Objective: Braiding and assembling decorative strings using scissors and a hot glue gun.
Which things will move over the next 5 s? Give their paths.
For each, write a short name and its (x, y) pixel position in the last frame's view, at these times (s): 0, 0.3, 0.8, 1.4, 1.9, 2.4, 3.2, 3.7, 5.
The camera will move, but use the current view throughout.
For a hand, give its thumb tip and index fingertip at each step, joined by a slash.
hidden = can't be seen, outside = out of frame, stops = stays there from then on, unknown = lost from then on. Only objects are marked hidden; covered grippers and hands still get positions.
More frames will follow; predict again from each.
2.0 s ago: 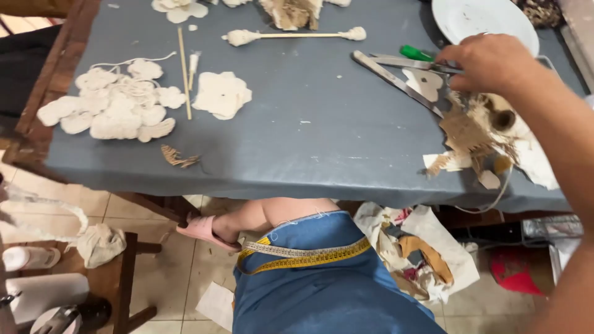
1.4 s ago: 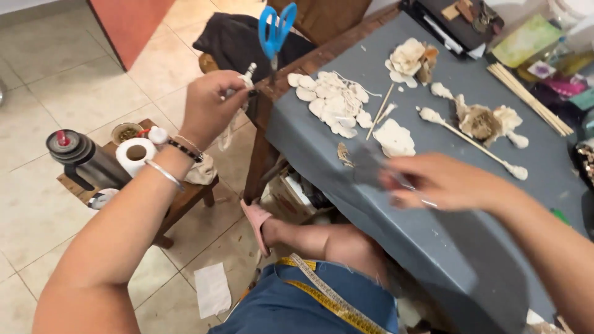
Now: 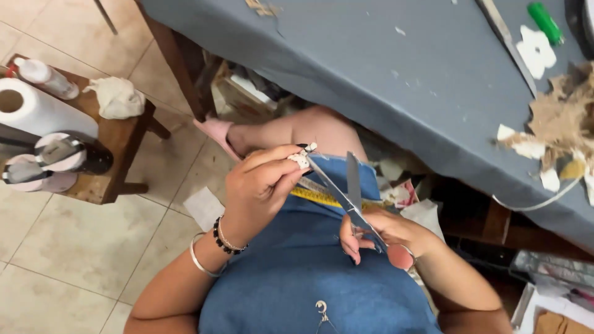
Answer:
silver metal scissors: (359, 218) (386, 239) (398, 239) outside outside hidden hidden outside hidden
braided white cord: (301, 161) (331, 179) (337, 189) (290, 183) (308, 187) (327, 191) (399, 173) (395, 217) (326, 190)
left hand: (308, 168)/(303, 167) (336, 188)/(333, 190) (346, 197)/(341, 199) (286, 193)/(284, 186) unknown
right hand: (413, 270)/(349, 250) (436, 289)/(371, 269) (443, 293)/(372, 261) outside/(565, 248) outside unknown

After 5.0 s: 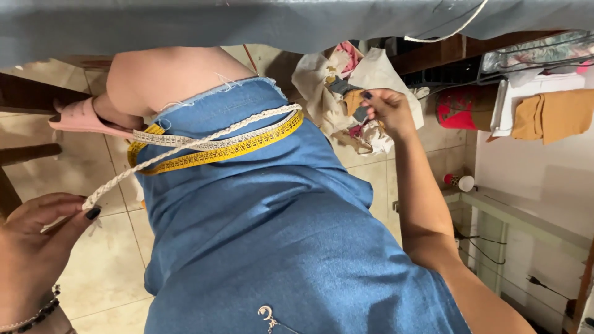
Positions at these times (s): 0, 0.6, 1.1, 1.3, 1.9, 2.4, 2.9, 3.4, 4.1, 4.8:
braided white cord: (218, 135) (215, 141) (213, 146) (227, 137) (249, 121) (207, 140) (245, 118) (211, 119) (214, 95) (216, 91)
left hand: (90, 212)/(85, 204) (98, 219)/(92, 216) (90, 214)/(98, 219) (75, 218)/(85, 222) (125, 208)/(123, 209) (163, 210)/(162, 205) (195, 191)/(200, 186) (202, 168)/(203, 159) (221, 128)/(221, 121) (222, 130)/(223, 120)
right hand: (368, 96)/(364, 94) (293, 104)/(296, 109) (310, 79)/(316, 84) (357, 52)/(354, 50) (389, 39)/(391, 39) (266, 125)/(272, 120) (323, 108)/(322, 108) (212, 160)/(200, 149) (228, 127)/(227, 107) (227, 133)/(231, 107)

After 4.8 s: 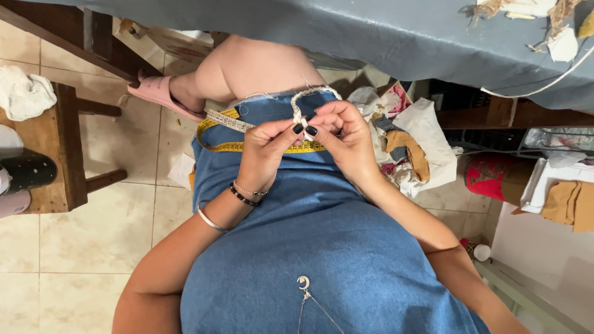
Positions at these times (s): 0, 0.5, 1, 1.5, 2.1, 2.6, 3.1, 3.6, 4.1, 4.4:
braided white cord: (308, 93) (308, 93) (309, 93) (312, 91) (316, 92) (320, 95) (327, 104) (345, 105) (347, 101) (338, 100)
left hand: (300, 127)/(301, 120) (300, 130)/(302, 121) (304, 130)/(308, 123) (298, 126)/(301, 120) (294, 126)/(300, 120) (297, 144)/(306, 120) (311, 156)/(305, 158) (310, 152)/(316, 147) (314, 149)/(318, 145) (314, 148)/(318, 146)
right hand: (308, 129)/(318, 109) (308, 129)/(324, 115) (306, 131)/(329, 118) (313, 124)/(312, 118) (301, 133)/(297, 142) (319, 142)/(312, 148) (326, 157)/(333, 157) (334, 159)/(335, 135) (324, 156)/(325, 143) (323, 156)/(324, 138)

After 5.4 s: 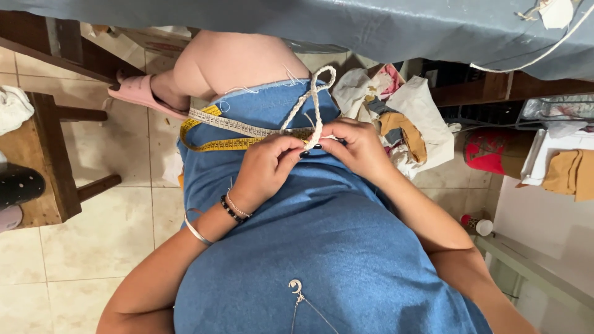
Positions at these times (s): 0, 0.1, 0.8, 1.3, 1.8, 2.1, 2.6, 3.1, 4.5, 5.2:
braided white cord: (315, 90) (315, 90) (314, 89) (310, 90) (309, 90) (310, 90) (281, 121) (278, 120) (308, 93) (310, 92)
left hand: (301, 149)/(304, 144) (299, 146)/(303, 141) (297, 143)/(300, 138) (293, 140)/(297, 138) (295, 142)/(296, 139) (298, 144)/(297, 139) (299, 145)/(296, 137) (298, 141)/(300, 134) (291, 137)/(291, 128) (298, 141)/(298, 133)
right hand: (314, 144)/(314, 138) (313, 142)/(314, 136) (328, 140)/(330, 134) (329, 150)/(330, 154) (332, 142)/(333, 144) (313, 133)/(311, 132) (291, 129)/(299, 129) (287, 128)/(286, 126) (307, 145)/(305, 145) (301, 135)/(298, 130)

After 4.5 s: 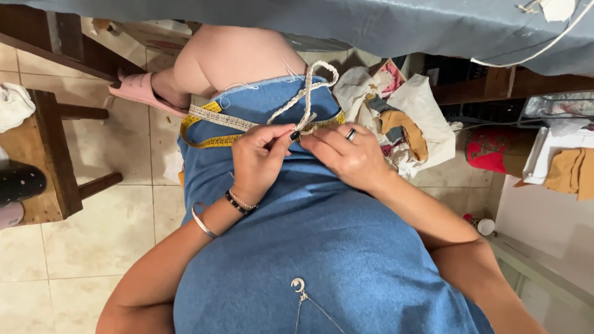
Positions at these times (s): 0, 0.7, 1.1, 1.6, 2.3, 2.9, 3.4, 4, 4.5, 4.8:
braided white cord: (308, 89) (310, 88) (312, 90) (316, 86) (321, 87) (317, 88) (314, 87) (312, 88) stops
right hand: (306, 141)/(305, 141) (301, 130)/(298, 126) (303, 137)/(301, 133) (299, 130)/(299, 124) (301, 135)/(300, 135) (326, 129)/(322, 121) (313, 139)/(313, 123) (320, 162)/(324, 160) (321, 150)/(319, 146) outside

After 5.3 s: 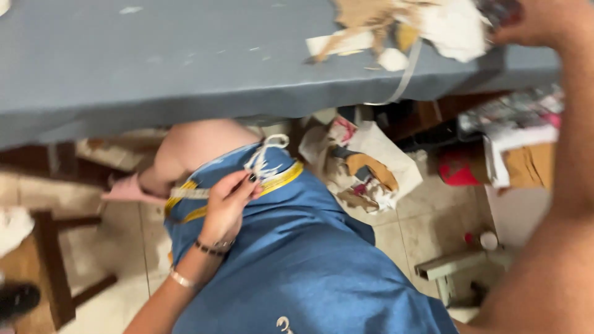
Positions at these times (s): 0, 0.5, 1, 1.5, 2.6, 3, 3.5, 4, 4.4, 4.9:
silver metal scissors: (492, 11) (484, 152) (276, 174) (269, 172) (272, 179) (272, 180) (272, 179) (276, 178) (278, 181) (282, 181)
braided white cord: (265, 153) (258, 153) (254, 153) stops
right hand: (497, 40)/(515, 28) (450, 160)/(474, 99) (288, 206)/(295, 172) (280, 193)/(292, 174) (291, 210)/(298, 180) (289, 209)/(296, 180) (289, 205)/(302, 178) (293, 206)/(304, 178) (294, 212)/(301, 180) (300, 201)/(313, 178)

